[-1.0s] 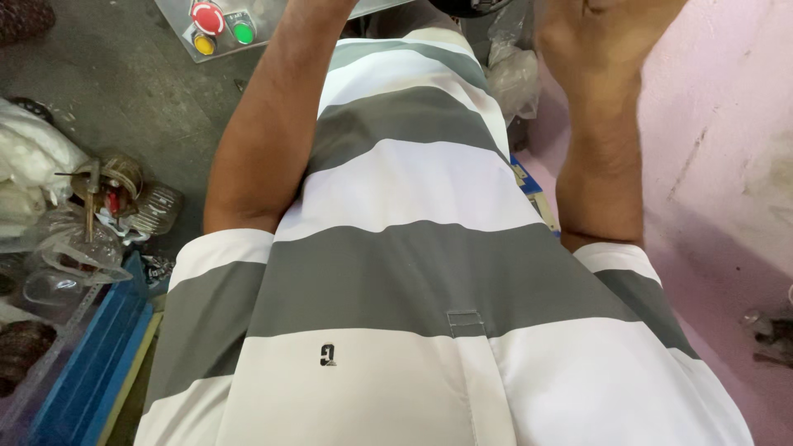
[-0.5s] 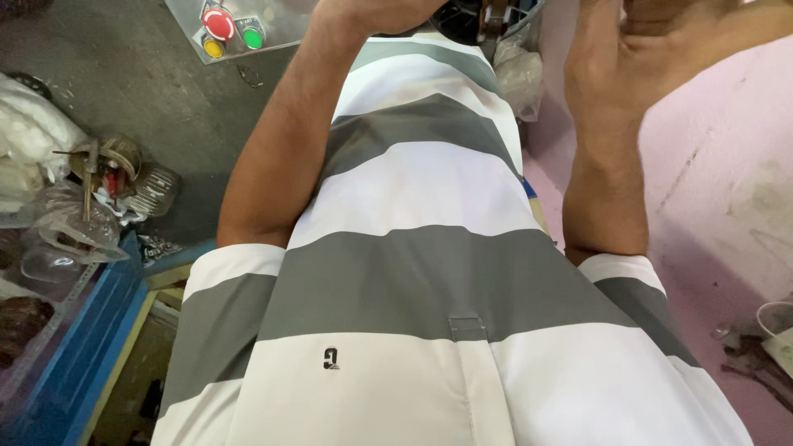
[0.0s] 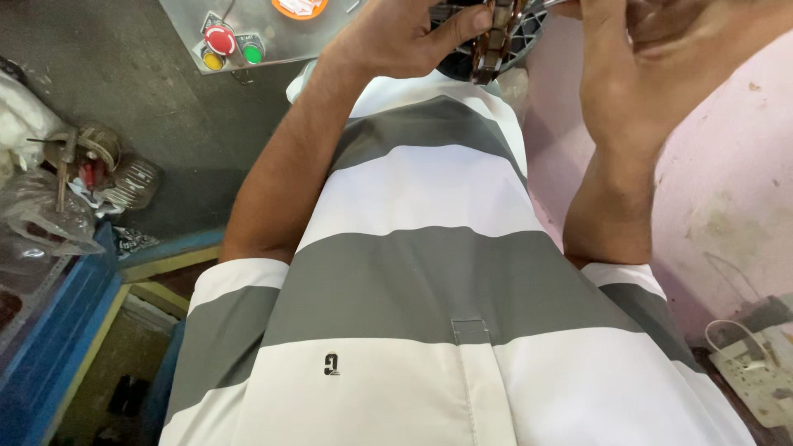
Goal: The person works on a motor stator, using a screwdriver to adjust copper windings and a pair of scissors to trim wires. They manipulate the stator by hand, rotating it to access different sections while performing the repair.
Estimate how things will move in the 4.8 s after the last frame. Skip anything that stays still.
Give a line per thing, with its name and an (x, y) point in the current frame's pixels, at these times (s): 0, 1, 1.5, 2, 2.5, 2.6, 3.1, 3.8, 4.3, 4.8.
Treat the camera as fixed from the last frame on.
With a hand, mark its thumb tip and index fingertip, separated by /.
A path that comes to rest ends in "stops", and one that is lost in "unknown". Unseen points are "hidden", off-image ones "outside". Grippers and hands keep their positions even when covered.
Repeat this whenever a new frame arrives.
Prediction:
copper-wound motor stator: (493, 35) (449, 39) (493, 62) (530, 97) stops
green-handled screwdriver: (558, 4) (528, 1) (579, 40) (757, 66) (578, 7) (571, 10) (614, 59) (477, 96) (455, 81) (510, 60)
small white insulation piece: hidden hidden hidden hidden hidden hidden hidden (409, 60) (422, 29) (438, 11)
right hand: outside outside (539, 26)/(601, 38) (699, 29)/(774, 27) outside outside (598, 11)/outside (428, 75)/(440, 63) (429, 58)/(441, 47) (454, 16)/(459, 6)

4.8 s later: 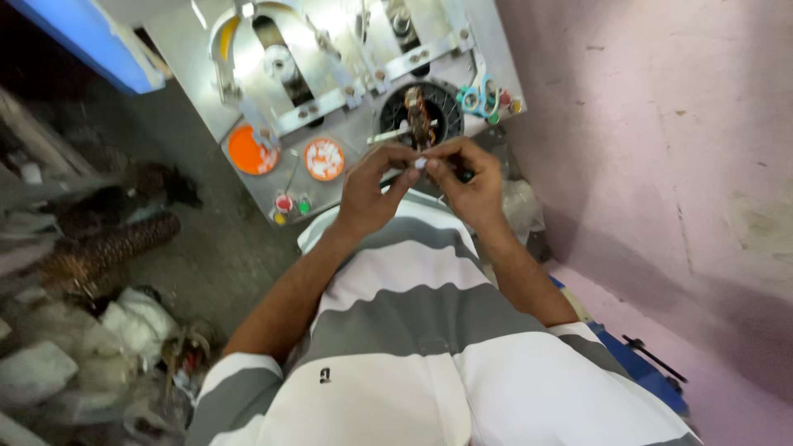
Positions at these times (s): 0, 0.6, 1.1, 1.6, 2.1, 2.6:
copper-wound motor stator: (419, 119) (419, 119) (413, 168) stops
green-handled screwdriver: (465, 172) (465, 198) (469, 199) (467, 200) (467, 190) (468, 152)
small white insulation piece: (420, 162) (425, 182) (435, 172) (435, 173) (433, 169) hidden
left hand: (415, 171)/(412, 156) (419, 181)/(416, 175) (420, 172)/(413, 150) (421, 170)/(426, 161) unknown
right hand: (430, 163)/(429, 158) (429, 182)/(434, 179) (439, 176)/(441, 171) (439, 178)/(442, 174) (440, 173)/(437, 170) (439, 170)/(442, 163)

